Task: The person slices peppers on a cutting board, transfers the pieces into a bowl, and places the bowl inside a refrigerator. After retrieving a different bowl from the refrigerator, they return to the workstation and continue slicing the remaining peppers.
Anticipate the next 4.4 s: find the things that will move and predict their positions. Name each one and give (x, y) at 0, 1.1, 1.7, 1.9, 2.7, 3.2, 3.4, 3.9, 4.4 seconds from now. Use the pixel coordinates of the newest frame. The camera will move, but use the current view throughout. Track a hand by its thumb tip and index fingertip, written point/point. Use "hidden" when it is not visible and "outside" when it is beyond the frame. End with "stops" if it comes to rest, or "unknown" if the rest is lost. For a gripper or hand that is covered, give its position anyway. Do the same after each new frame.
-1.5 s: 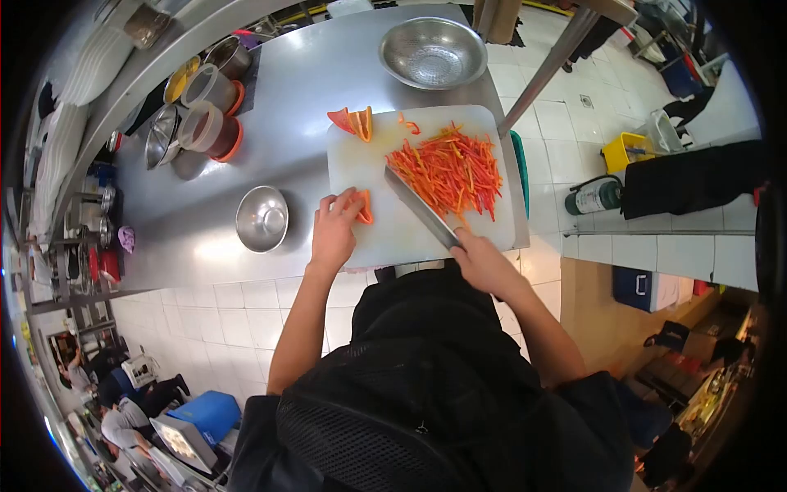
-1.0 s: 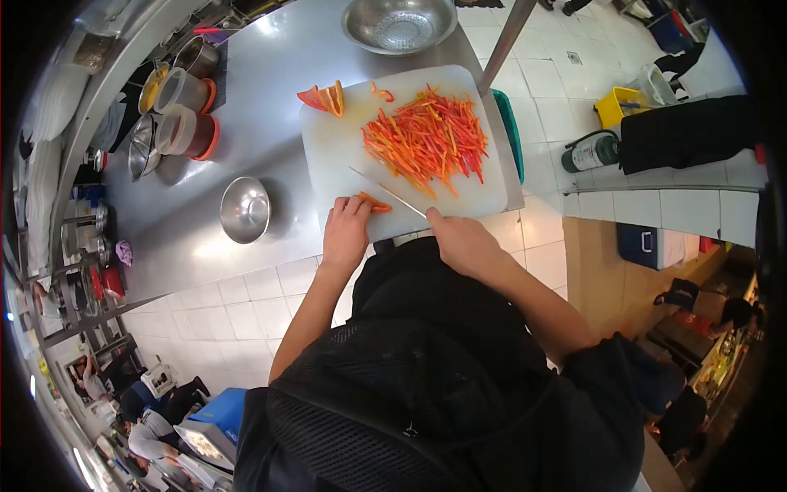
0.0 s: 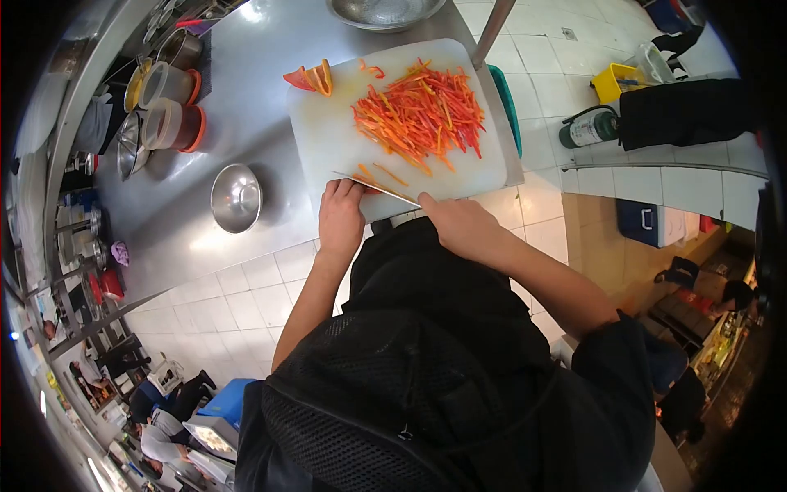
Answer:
chef's knife: (387, 192) (402, 178) (367, 185) (380, 198) (371, 181) (370, 185) (367, 185) (377, 196) (395, 189)
left hand: (353, 199)/(364, 185) (345, 205)/(358, 190) (346, 204)/(357, 188) (346, 205)/(357, 190) (343, 195)/(353, 182) (343, 193)/(352, 184) (342, 193)/(351, 185) (340, 197)/(350, 186) (346, 202)/(348, 191)
right hand: (441, 217)/(433, 206) (439, 200)/(436, 187) (419, 210)/(410, 196) (437, 224)/(426, 211) (424, 206)/(414, 191) (424, 207)/(417, 195) (425, 209)/(418, 197) (432, 219)/(421, 206) (436, 209)/(435, 196)

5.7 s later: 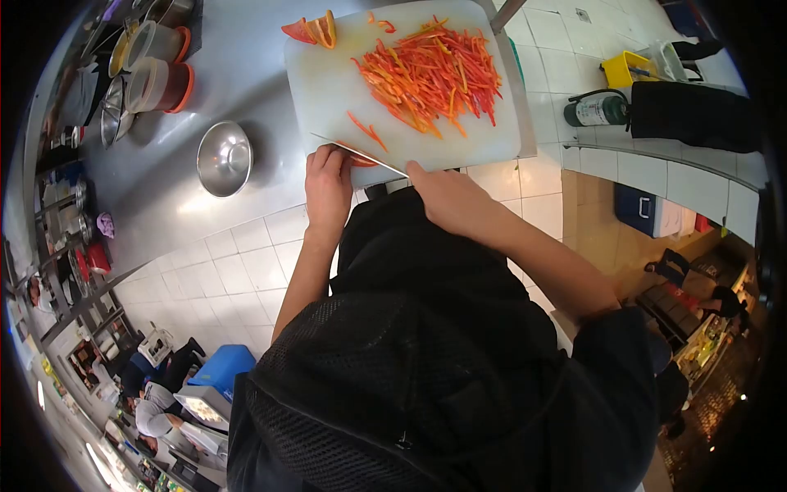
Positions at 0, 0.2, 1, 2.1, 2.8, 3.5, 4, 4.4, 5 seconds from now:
chef's knife: (371, 159) (348, 132) (353, 142) (344, 136) (372, 165) (406, 167) (394, 120) (375, 147) (350, 132)
red bell pepper piece: (359, 160) (358, 157) (355, 156) (357, 162) (353, 162) (351, 162) (346, 148) (361, 147) (365, 146)
right hand: (436, 195)/(422, 176) (407, 164)/(398, 147) (413, 170)/(405, 148) (386, 155)/(377, 142) (432, 194)/(420, 171) (455, 185)/(458, 175) (440, 156)/(444, 149) (436, 177)/(426, 165) (407, 158)/(396, 143)

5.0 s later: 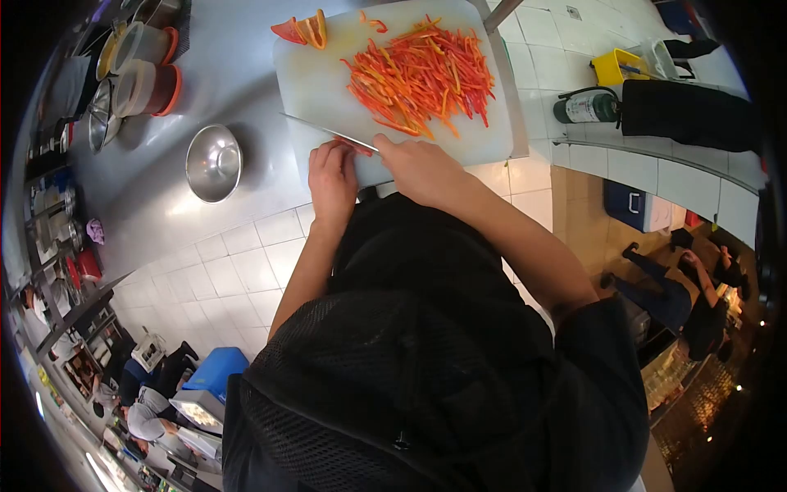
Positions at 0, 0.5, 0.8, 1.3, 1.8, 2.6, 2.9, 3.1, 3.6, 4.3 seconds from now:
chef's knife: (342, 135) (376, 156) (375, 154) (377, 153) (380, 153) (392, 149) (368, 118) (356, 107) (387, 158) (398, 155)
right hand: (399, 161)/(388, 146) (432, 186)/(426, 172) (423, 183)/(426, 172) (424, 177)/(428, 168) (426, 179)/(430, 170) (429, 173)/(434, 159) (403, 137)/(409, 125) (409, 139)/(411, 125) (433, 181)/(437, 169) (436, 177)/(442, 167)

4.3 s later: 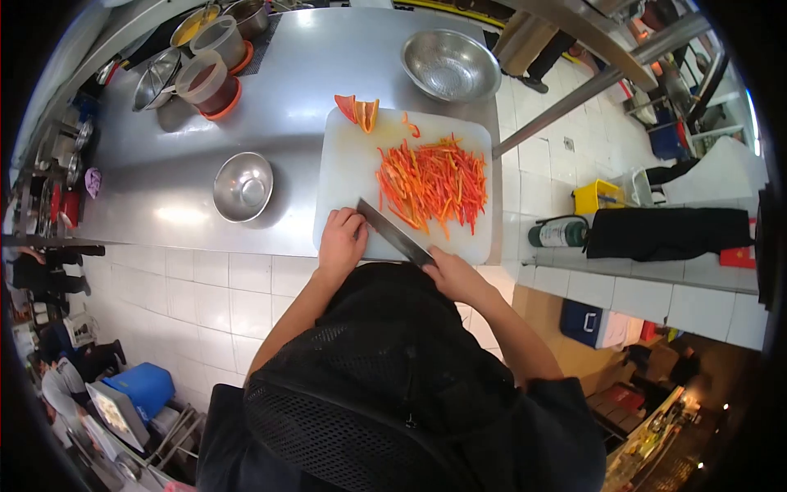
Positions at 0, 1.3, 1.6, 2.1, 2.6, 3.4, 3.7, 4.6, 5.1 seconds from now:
chef's knife: (400, 240) (410, 207) (411, 210) (395, 212) (395, 227) (398, 229) (401, 232) (393, 229) (389, 225)
orange-red bell pepper wedge: (366, 116) (381, 114) (369, 213) (376, 218) (378, 220) stops
left hand: (363, 221)/(364, 218) (369, 117)/(380, 114) (357, 223)/(370, 211) (359, 229)/(373, 220) stops
right hand: (426, 265)/(431, 258) (420, 235)/(424, 218) (423, 242)/(431, 208) (423, 249)/(422, 234) (433, 268)/(429, 253) (435, 262)/(429, 248) (437, 272)/(435, 258) (431, 263)/(426, 249) (423, 260)/(419, 248)

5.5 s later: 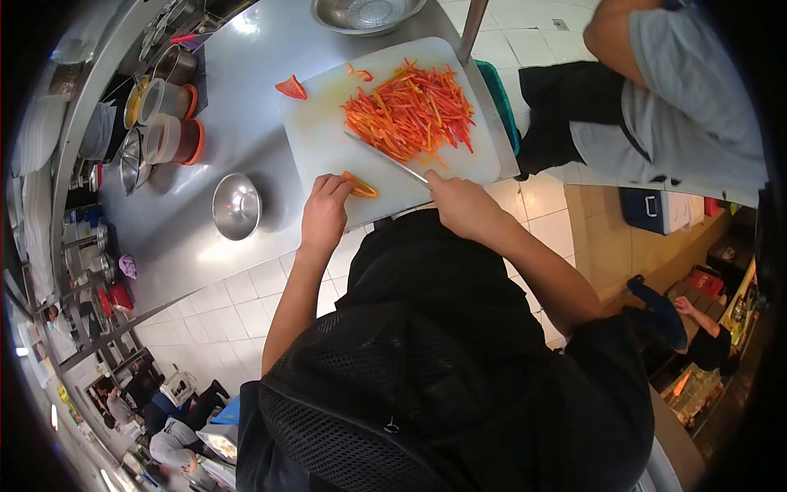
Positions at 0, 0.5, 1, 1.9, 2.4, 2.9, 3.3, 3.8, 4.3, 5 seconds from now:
chef's knife: (393, 161) (375, 187) (364, 173) (353, 180) (380, 184) (387, 186) (392, 163) (383, 180) (373, 177) (371, 181)
orange-red bell pepper wedge: (360, 186) (361, 185) (361, 186) (360, 186) (360, 188) (360, 188) (348, 195) (342, 181) (354, 185) (361, 188)
left hand: (341, 193)/(351, 182) (339, 194)/(351, 183) (340, 192)/(352, 183) (340, 193)/(350, 183) (337, 194)/(349, 182) (337, 195)/(348, 184) (338, 204)/(340, 191) (327, 197)/(329, 183) (344, 197)/(352, 184) (345, 195)/(356, 185)
right hand: (439, 197)/(433, 182) (431, 212)/(420, 198) (416, 201)/(408, 187) (407, 200)/(398, 189) (427, 209)/(425, 198) (430, 208)/(433, 197) (429, 194)/(429, 181) (420, 207)/(421, 195) (423, 209)/(417, 194) (433, 211)/(418, 193)

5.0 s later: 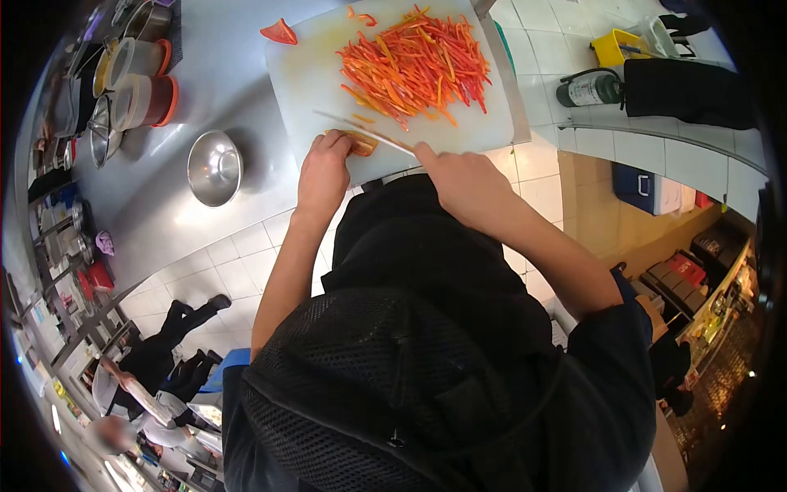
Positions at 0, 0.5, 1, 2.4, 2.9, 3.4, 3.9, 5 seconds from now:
chef's knife: (375, 138) (382, 150) (362, 134) (380, 144) (362, 144) (374, 152) (401, 152) (415, 172)
orange-red bell pepper wedge: (359, 144) (357, 146) (354, 144) (352, 143) (353, 146) (351, 144) (347, 146) (324, 164)
left hand: (340, 152)/(354, 140) (343, 148)/(354, 142) (343, 149)/(355, 144) (339, 155)/(351, 141) (339, 153)/(353, 141) (335, 156)/(349, 141) (338, 153)/(347, 143) (315, 169)/(318, 158)
right hand: (446, 175)/(429, 154) (445, 177)/(433, 160) (426, 169)/(414, 151) (437, 172)/(431, 161) (426, 168)/(414, 152) (437, 191)/(426, 170) (445, 174)/(447, 163) (463, 192)/(458, 185)

